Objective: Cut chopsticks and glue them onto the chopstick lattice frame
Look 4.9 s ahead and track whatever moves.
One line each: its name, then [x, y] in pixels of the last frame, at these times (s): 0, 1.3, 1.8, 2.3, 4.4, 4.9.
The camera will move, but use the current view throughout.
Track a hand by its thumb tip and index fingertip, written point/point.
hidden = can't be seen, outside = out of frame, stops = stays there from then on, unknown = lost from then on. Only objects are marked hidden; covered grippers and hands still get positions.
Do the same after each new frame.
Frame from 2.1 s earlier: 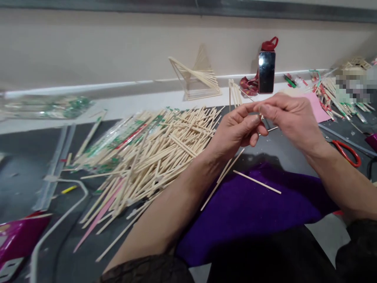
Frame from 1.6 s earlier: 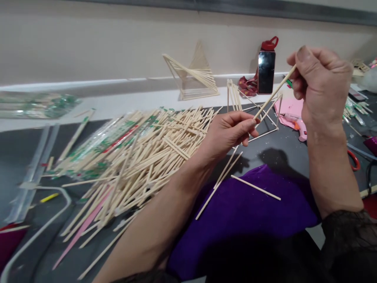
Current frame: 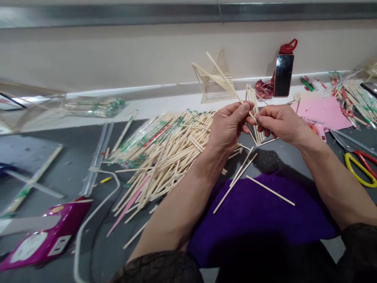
wooden chopstick: [232, 86] [233, 76] [288, 76] [271, 81] [232, 122] [232, 122]
left hand: [176, 105]/[178, 110] [179, 106]/[180, 112] [193, 123]/[194, 131] [194, 122]/[198, 130] [176, 96]/[177, 92] [176, 98]/[175, 93]
right hand: [181, 124]/[183, 132] [185, 118]/[184, 122] [200, 92]/[201, 99] [199, 93]/[200, 102] unknown

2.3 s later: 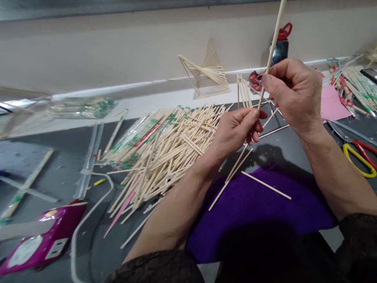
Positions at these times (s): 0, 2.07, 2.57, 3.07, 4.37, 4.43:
wooden chopstick: [270, 61] [229, 113] [229, 113] [230, 112] [237, 97] [237, 96]
left hand: [187, 113]/[192, 122] [168, 87]/[169, 83] [168, 89]/[167, 84] [169, 89]/[168, 83] stops

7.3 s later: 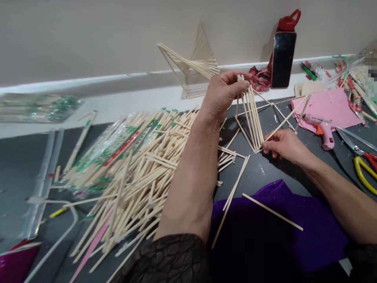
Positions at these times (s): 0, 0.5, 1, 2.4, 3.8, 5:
wooden chopstick: [257, 118] [260, 126] [258, 136] [251, 144] [257, 136] [260, 144]
left hand: [172, 90]/[175, 87] [173, 91]/[175, 87] [174, 92]/[175, 86] [182, 93]/[180, 86] [188, 140]/[183, 138] [191, 127]/[184, 128]

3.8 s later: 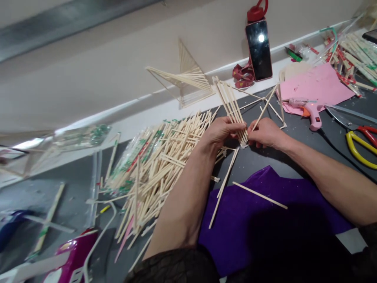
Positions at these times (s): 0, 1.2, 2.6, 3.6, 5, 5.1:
wooden chopstick: [240, 115] [245, 122] [260, 111] [246, 105] [225, 107] [226, 107]
pink hot glue gun: [309, 108] [309, 108] outside [286, 38] [215, 54] [216, 54]
left hand: [171, 131]/[168, 130] [171, 119]/[167, 121] [170, 120]/[168, 121] [171, 123]/[169, 123] [170, 121]/[167, 122] [170, 121]/[166, 121]
right hand: [174, 142]/[172, 142] [174, 140]/[173, 141] [242, 99]/[246, 102] [200, 73]/[201, 75] [173, 77]/[179, 78] [173, 78]/[179, 78]

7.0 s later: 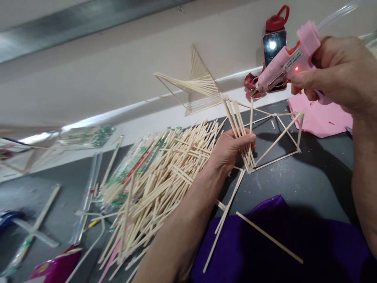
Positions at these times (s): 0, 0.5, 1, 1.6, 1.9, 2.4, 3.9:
wooden chopstick: [251, 123] [251, 124] [251, 124] [270, 131] [282, 133] [289, 125] [263, 132]
pink hot glue gun: [293, 61] [293, 62] [343, 54] outside outside outside [330, 131]
left hand: [184, 139]/[177, 139] [184, 139]/[176, 139] [184, 138]/[176, 138] [184, 138]/[175, 138] [184, 137]/[176, 137] [182, 139]/[177, 136] [178, 129]/[174, 133]

